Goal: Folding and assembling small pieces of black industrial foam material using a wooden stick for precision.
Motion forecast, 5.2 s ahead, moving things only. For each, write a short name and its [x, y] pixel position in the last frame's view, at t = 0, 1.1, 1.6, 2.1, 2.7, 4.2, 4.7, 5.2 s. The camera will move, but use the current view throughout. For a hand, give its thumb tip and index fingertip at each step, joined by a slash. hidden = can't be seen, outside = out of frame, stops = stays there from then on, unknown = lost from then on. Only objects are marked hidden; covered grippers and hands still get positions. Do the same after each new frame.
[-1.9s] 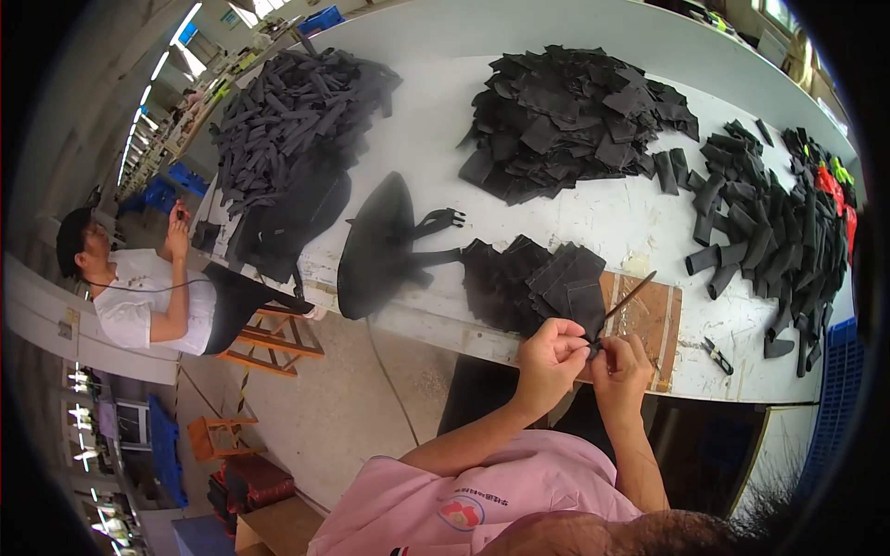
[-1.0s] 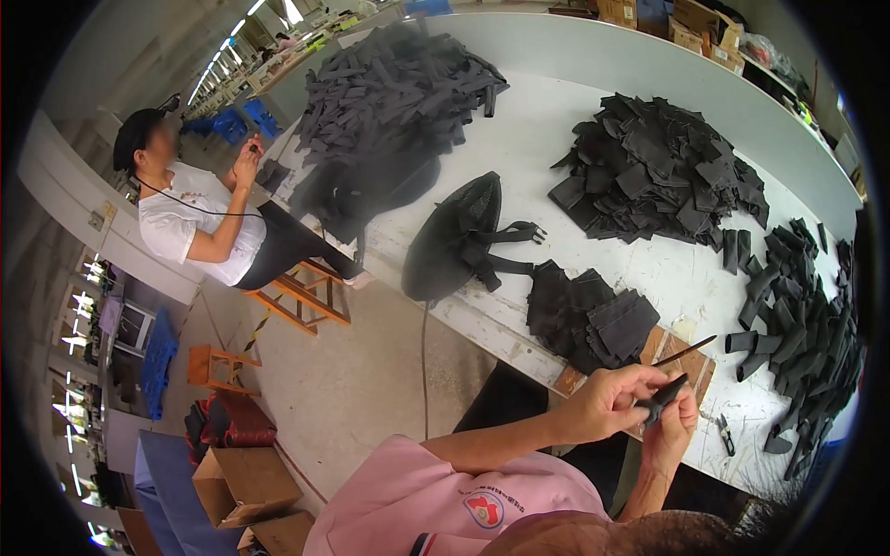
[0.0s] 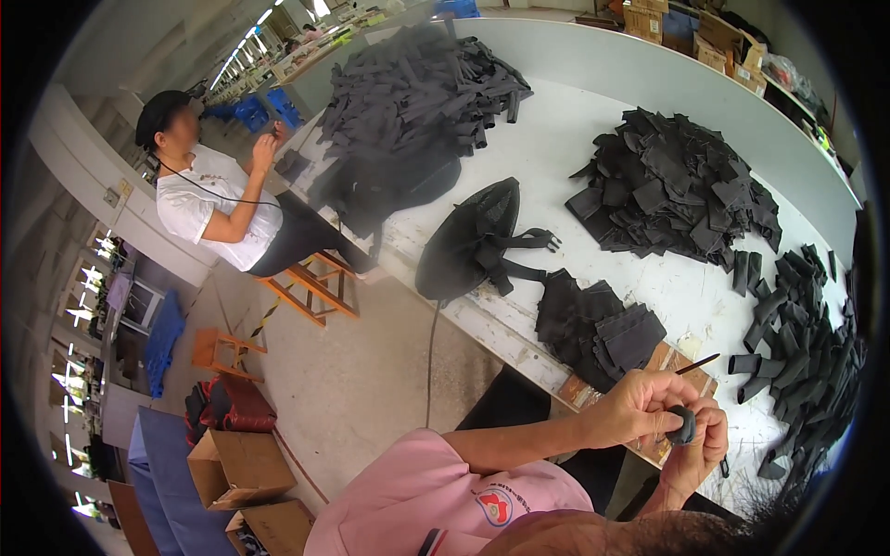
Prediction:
thin wooden stick: [694, 366] hidden hidden hidden [678, 409] hidden hidden hidden
small black foam sleeve: [681, 424] [702, 378] [697, 359] [684, 342] [671, 373] [691, 374] [684, 366] [661, 367]
left hand: [679, 423]/[690, 402] [700, 348]/[704, 343] [694, 334]/[701, 329] [671, 324]/[684, 321] [659, 364]/[670, 353] [694, 388]/[696, 384] [687, 373]/[687, 364] [666, 331]/[674, 329]
right hand: [700, 422]/[692, 426] [720, 360]/[710, 377] [703, 354]/[695, 366] [701, 342]/[688, 360] [685, 359]/[670, 371] [666, 378]/[665, 387] [662, 376]/[656, 379] [658, 376]/[669, 389]

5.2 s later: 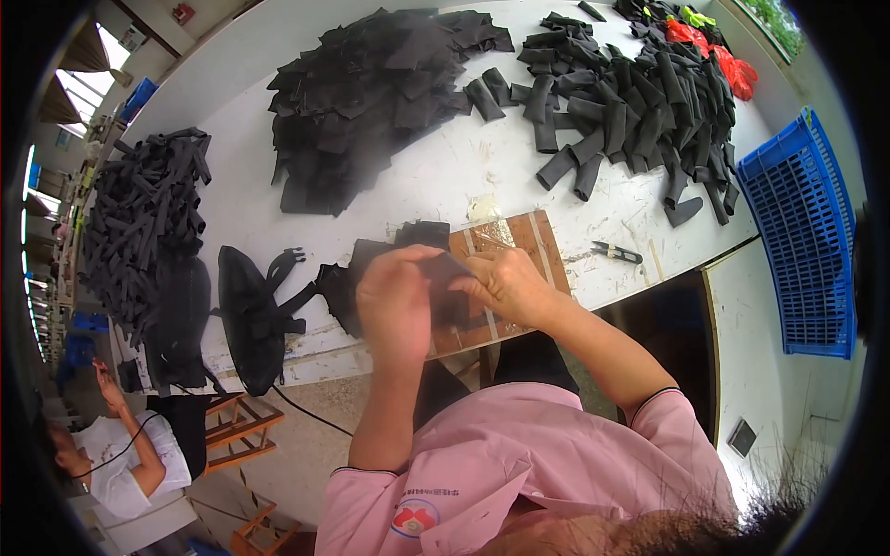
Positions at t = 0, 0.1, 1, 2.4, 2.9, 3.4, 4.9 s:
small black foam sleeve: [445, 284] [444, 288] [421, 250] stops
small black foam sleeve: hidden hidden hidden [469, 332] [474, 338] [468, 333] [464, 311]
left hand: [404, 266]/[413, 253] [407, 269]/[416, 258] [415, 297]/[412, 288] [443, 328]/[444, 321] [452, 335]/[453, 334] [466, 344]/[462, 341] [447, 312]/[440, 295]
right hand: [457, 286]/[483, 281] [454, 290]/[481, 285] [499, 304]/[493, 327] [460, 350]/[465, 339] [485, 347]/[482, 332] [473, 347]/[474, 332] [473, 300]/[484, 299]

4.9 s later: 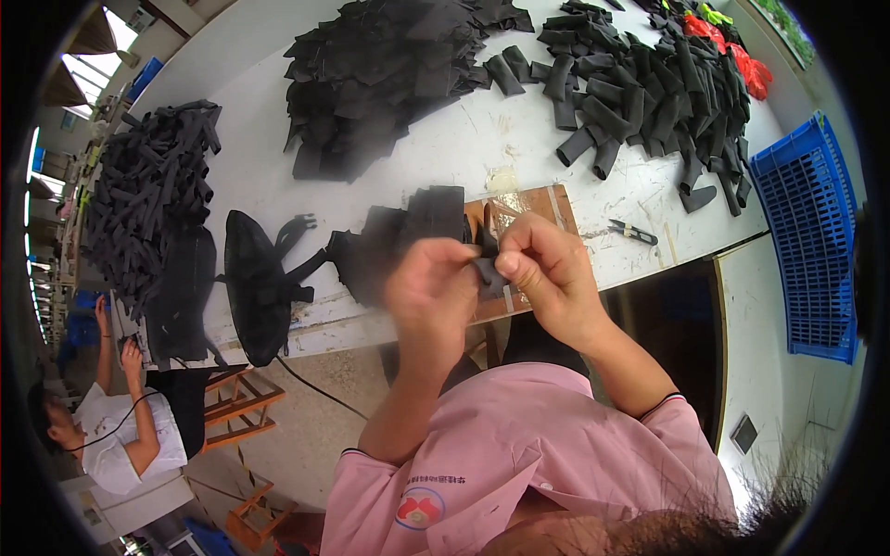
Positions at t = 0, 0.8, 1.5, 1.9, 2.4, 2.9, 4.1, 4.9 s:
small black foam sleeve: [488, 271] [483, 244] [466, 244] [483, 226] [485, 230] [459, 257] [427, 217] [427, 217]
left hand: [471, 270]/[464, 253] [474, 245]/[470, 212] [455, 250]/[452, 225] [494, 222]/[493, 212] [496, 220]/[501, 206] [425, 223]/[434, 212] [444, 262]/[445, 259] [456, 272]/[453, 264]
right hand: [498, 260]/[508, 260] [479, 206]/[487, 227] [478, 252]/[499, 241] [485, 246]/[492, 249] [484, 242]/[492, 238] [478, 253]/[505, 250] [469, 298]/[488, 272] [532, 287]/[530, 295]

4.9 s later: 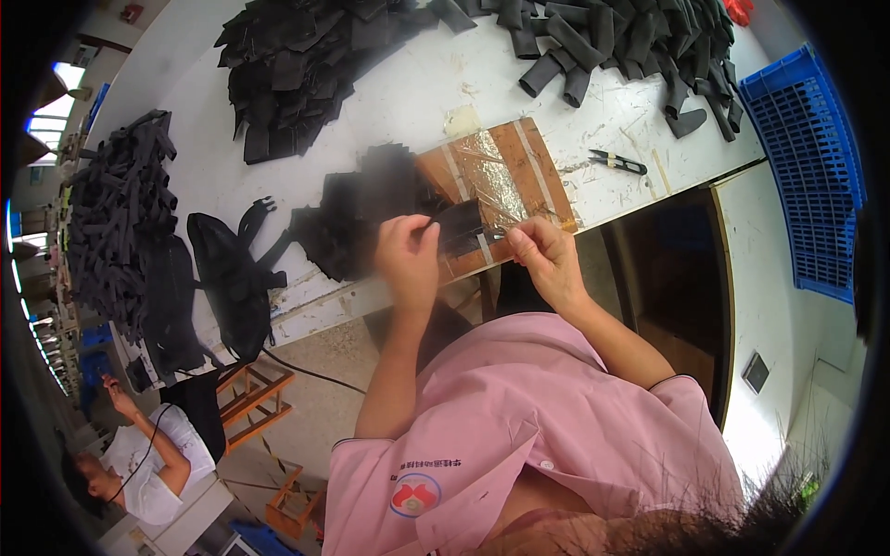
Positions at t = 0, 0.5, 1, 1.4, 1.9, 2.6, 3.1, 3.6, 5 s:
thin wooden stick: [459, 181] [462, 187] [461, 193] [447, 178] [451, 176] [446, 173] [450, 168] stops
small black foam sleeve: [456, 225] [444, 221] [446, 235] [428, 238] [438, 257] [418, 252] [380, 238] [390, 266] [387, 267]
left hand: [428, 227]/[422, 219] [425, 228]/[414, 214] [421, 237]/[420, 243] [407, 243]/[403, 228] [391, 258]/[389, 252] [413, 259]/[403, 252] [375, 255]/[360, 246] [369, 320]/[354, 277] [368, 280]/[360, 282]
right hand: [511, 234]/[510, 242] [448, 249]/[454, 234] [466, 242]/[476, 235] [433, 260]/[445, 245] [451, 255]/[449, 247] [433, 253]/[430, 247] [398, 233]/[386, 232] [384, 231]/[370, 217] [385, 235]/[376, 233]

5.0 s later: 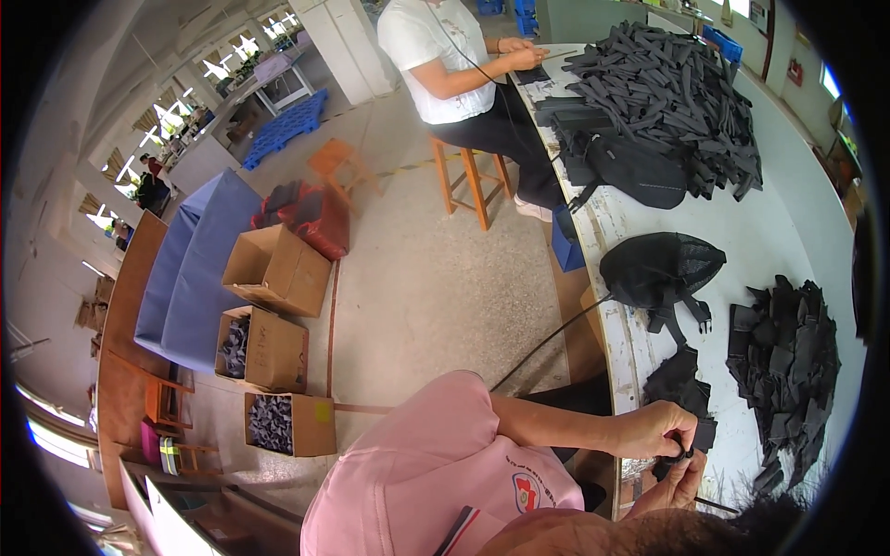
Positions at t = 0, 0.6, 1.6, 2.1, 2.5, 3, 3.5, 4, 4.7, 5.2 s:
small black foam sleeve: [673, 460] [675, 460] [724, 514] [730, 498] [735, 489] [710, 527] [693, 497] [698, 480] [691, 472] [682, 468]
left hand: [676, 451]/[678, 448] [677, 457]/[681, 452] [710, 532]/[721, 527] [737, 489]/[738, 487] [736, 473]/[740, 464] [706, 514]/[716, 507] [711, 493]/[716, 493] [712, 509]/[714, 509] [731, 471]/[737, 473] [722, 463]/[726, 469]
right hand: [689, 460]/[688, 448] [688, 466]/[680, 462] [722, 544]/[713, 540] [722, 507]/[722, 499] [733, 498]/[734, 486] [695, 511]/[695, 503] [715, 515]/[710, 511] [692, 496]/[696, 496] [694, 493]/[689, 509] [687, 487]/[680, 500]

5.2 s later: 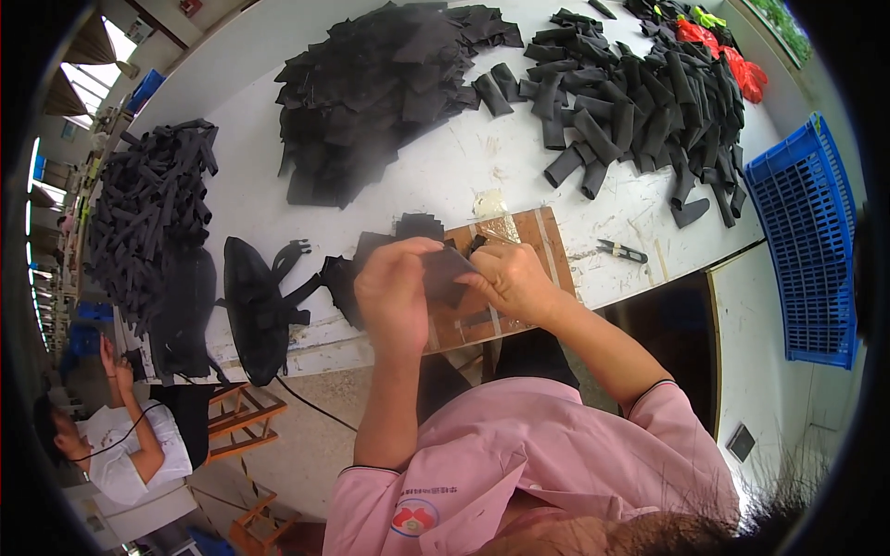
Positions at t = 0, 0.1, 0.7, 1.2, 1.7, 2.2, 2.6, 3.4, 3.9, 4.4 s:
small black foam sleeve: [445, 274] [441, 265] [420, 241] [420, 241] [420, 241] [420, 241] [420, 241] hidden hidden hidden
small black foam sleeve: hidden hidden hidden [456, 309] [460, 303] [460, 317] [471, 312] [459, 256] [450, 260] [421, 264]
left hand: [411, 257]/[420, 246] [400, 256]/[408, 244] [449, 297]/[447, 287] [459, 320]/[457, 317] [445, 318]/[427, 295] [447, 322]/[434, 297] [464, 321]/[462, 312] [427, 247]/[448, 224] [427, 263]/[443, 239] [408, 271]/[409, 263]
right hand: [459, 278]/[483, 273] [461, 273]/[486, 274] [516, 290]/[513, 313] [463, 330]/[463, 319] [472, 309]/[473, 297] [467, 308]/[471, 315] [477, 313]/[482, 312] [467, 235]/[469, 255] [460, 245]/[467, 264] [458, 278]/[486, 259]

